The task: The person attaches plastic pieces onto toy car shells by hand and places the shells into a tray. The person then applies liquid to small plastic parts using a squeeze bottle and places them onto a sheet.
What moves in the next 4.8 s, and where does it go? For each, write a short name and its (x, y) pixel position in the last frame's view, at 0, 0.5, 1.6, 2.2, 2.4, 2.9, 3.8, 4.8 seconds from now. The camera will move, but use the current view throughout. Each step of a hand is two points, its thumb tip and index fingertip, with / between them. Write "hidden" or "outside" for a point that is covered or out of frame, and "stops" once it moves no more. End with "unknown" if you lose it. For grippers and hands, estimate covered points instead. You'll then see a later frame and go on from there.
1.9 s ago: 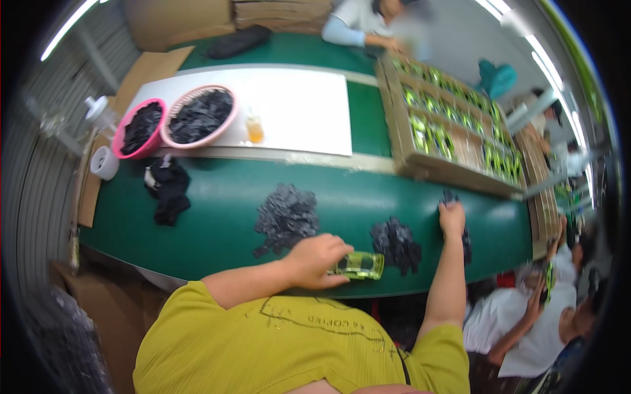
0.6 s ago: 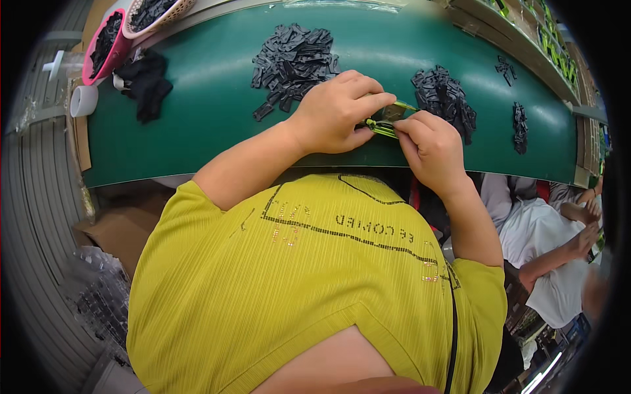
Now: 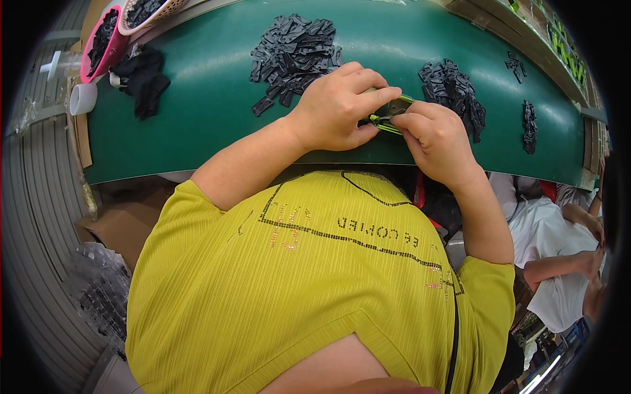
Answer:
green toy car shell: (386, 112) (385, 113) (392, 115) (412, 102) (413, 121) (406, 151) (413, 159) (421, 147)
left hand: (370, 119)/(397, 93) (374, 121)/(389, 98) (379, 124)/(392, 119) (389, 107)/(394, 89) (400, 122)/(397, 110) (395, 111)/(388, 125) (402, 122)/(398, 133) (406, 113)/(404, 124)
right hand: (409, 129)/(400, 121) (409, 128)/(396, 111) (403, 131)/(393, 99) (431, 122)/(437, 84) (431, 114)/(432, 95) (424, 116)/(422, 107) (432, 126)/(427, 114) (442, 104)/(438, 91)

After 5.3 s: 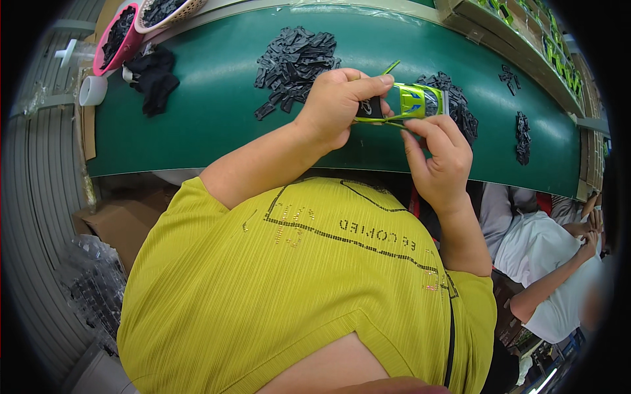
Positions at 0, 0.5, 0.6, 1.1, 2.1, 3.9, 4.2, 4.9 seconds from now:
green toy car shell: (402, 102) (406, 108) (405, 106) (408, 105) (451, 103) hidden hidden hidden
left hand: (386, 77)/(384, 92) (384, 78)/(382, 91) (382, 78)/(379, 90) (389, 83)/(384, 96) (407, 94)/(399, 80) (367, 129)/(366, 126) unknown
right hand: (406, 138)/(411, 128) (403, 146)/(410, 142) (402, 145)/(408, 139) (402, 143)/(408, 135) (473, 115)/(471, 91) unknown

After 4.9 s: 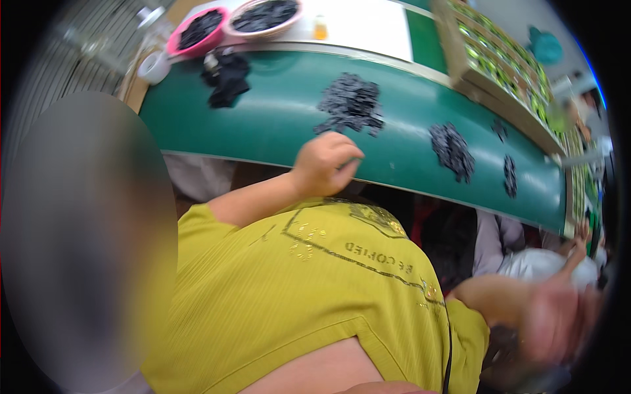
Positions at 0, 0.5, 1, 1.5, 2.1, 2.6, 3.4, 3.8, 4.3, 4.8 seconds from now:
squeeze bottle of amber liquid: (320, 29) (320, 29) (320, 29) (320, 29) (345, 39) (432, 119) (472, 142) (470, 135) (482, 133) (466, 149)
small black plastic part: hidden hidden hidden hidden hidden hidden (396, 121) (389, 123) (392, 120) (404, 152)
large pile of black plastic parts: (351, 103) (350, 104) (355, 104) (353, 100) (357, 90) stops
medium pile of black plastic parts: (453, 151) (442, 143) (436, 139) (432, 132) (436, 130) stops
left hand: (355, 162)/(357, 158) (346, 133)/(331, 85) (345, 132)/(332, 89) (351, 125)/(337, 87) (354, 41)/(340, 32) (375, 107)/(380, 94) (394, 125)/(390, 116) (387, 123)/(390, 118) (396, 126)/(396, 115) (404, 156)/(403, 151)

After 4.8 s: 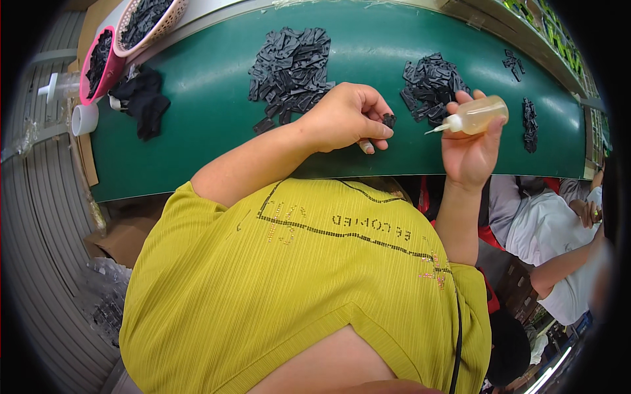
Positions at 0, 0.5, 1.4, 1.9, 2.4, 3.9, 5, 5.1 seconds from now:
squeeze bottle of amber liquid: (479, 115) (447, 125) (441, 120) (442, 120) (441, 121) (434, 125) (503, 136) (502, 136)
small black plastic part: (388, 121) (385, 118) (384, 120) (385, 120) (385, 121) (384, 125) (491, 46) (489, 46)
left hand: (389, 129)/(388, 118) (383, 123)/(384, 117) (382, 126)/(382, 118) (383, 126)/(382, 118) (383, 127)/(382, 119) (384, 119)/(383, 116) (484, 49)/(479, 42) (485, 48)/(481, 41)
right hand: (502, 122)/(478, 93) (433, 126)/(448, 99) (424, 111)/(433, 109) (425, 112)/(431, 106) (424, 112)/(432, 107) (414, 118)/(426, 107) (504, 136)/(494, 121) (503, 135)/(493, 120)

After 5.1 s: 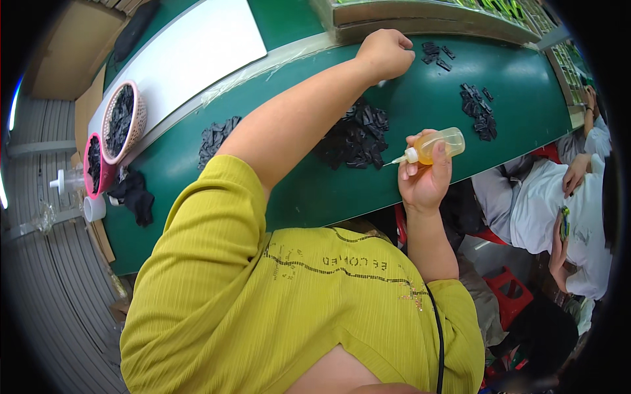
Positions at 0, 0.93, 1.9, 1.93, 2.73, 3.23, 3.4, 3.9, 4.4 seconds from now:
squeeze bottle of amber liquid: (437, 146) (451, 127) (449, 129) (449, 129) (429, 46) (403, 66) (399, 72) (382, 77) (379, 76)
small black plastic part: hidden hidden hidden hidden (308, 103) (334, 104) (332, 98) (335, 105) (335, 105)
large pile of black plastic parts: (218, 141) (218, 141) (281, 108) (284, 107) (264, 115) stops
medium pile of black plastic parts: (356, 136) (379, 152) (357, 154) stops
left hand: (409, 55)/(406, 49) (377, 175)/(377, 120) (298, 120)/(291, 79) (300, 120)/(294, 79) (301, 103)/(300, 93) (334, 103)/(331, 99) (332, 101)/(332, 91) (333, 101)/(336, 99) (333, 101)/(335, 98)
right hand: (444, 143)/(429, 131) (465, 121)/(445, 111) (464, 125)/(441, 112) (464, 125)/(440, 112) (448, 45)/(416, 32) (402, 63)/(391, 51) (387, 69)/(389, 53) (364, 75)/(371, 67) (361, 74)/(367, 68)

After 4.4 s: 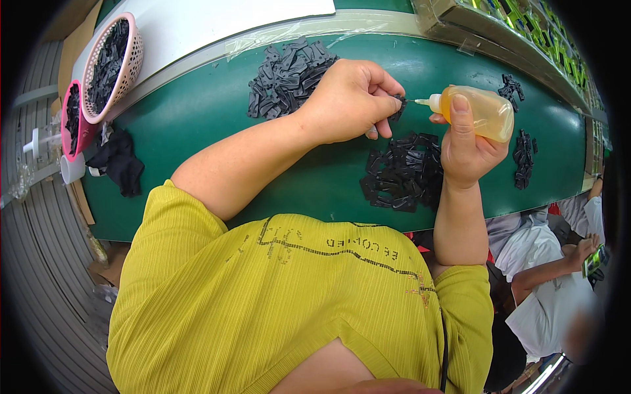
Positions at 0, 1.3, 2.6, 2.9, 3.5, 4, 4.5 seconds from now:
squeeze bottle of amber liquid: (475, 111) (467, 118) (559, 157) (556, 152) (547, 135) (545, 131) (529, 122)
small black plastic part: hidden hidden hidden hidden hidden (299, 47) (411, 98)
right hand: (456, 99)/(464, 93) (446, 107)/(453, 98) (571, 169)/(566, 146) (568, 161)/(560, 134) (558, 144)/(547, 116) (556, 140)/(545, 111) (538, 128)/(526, 99)

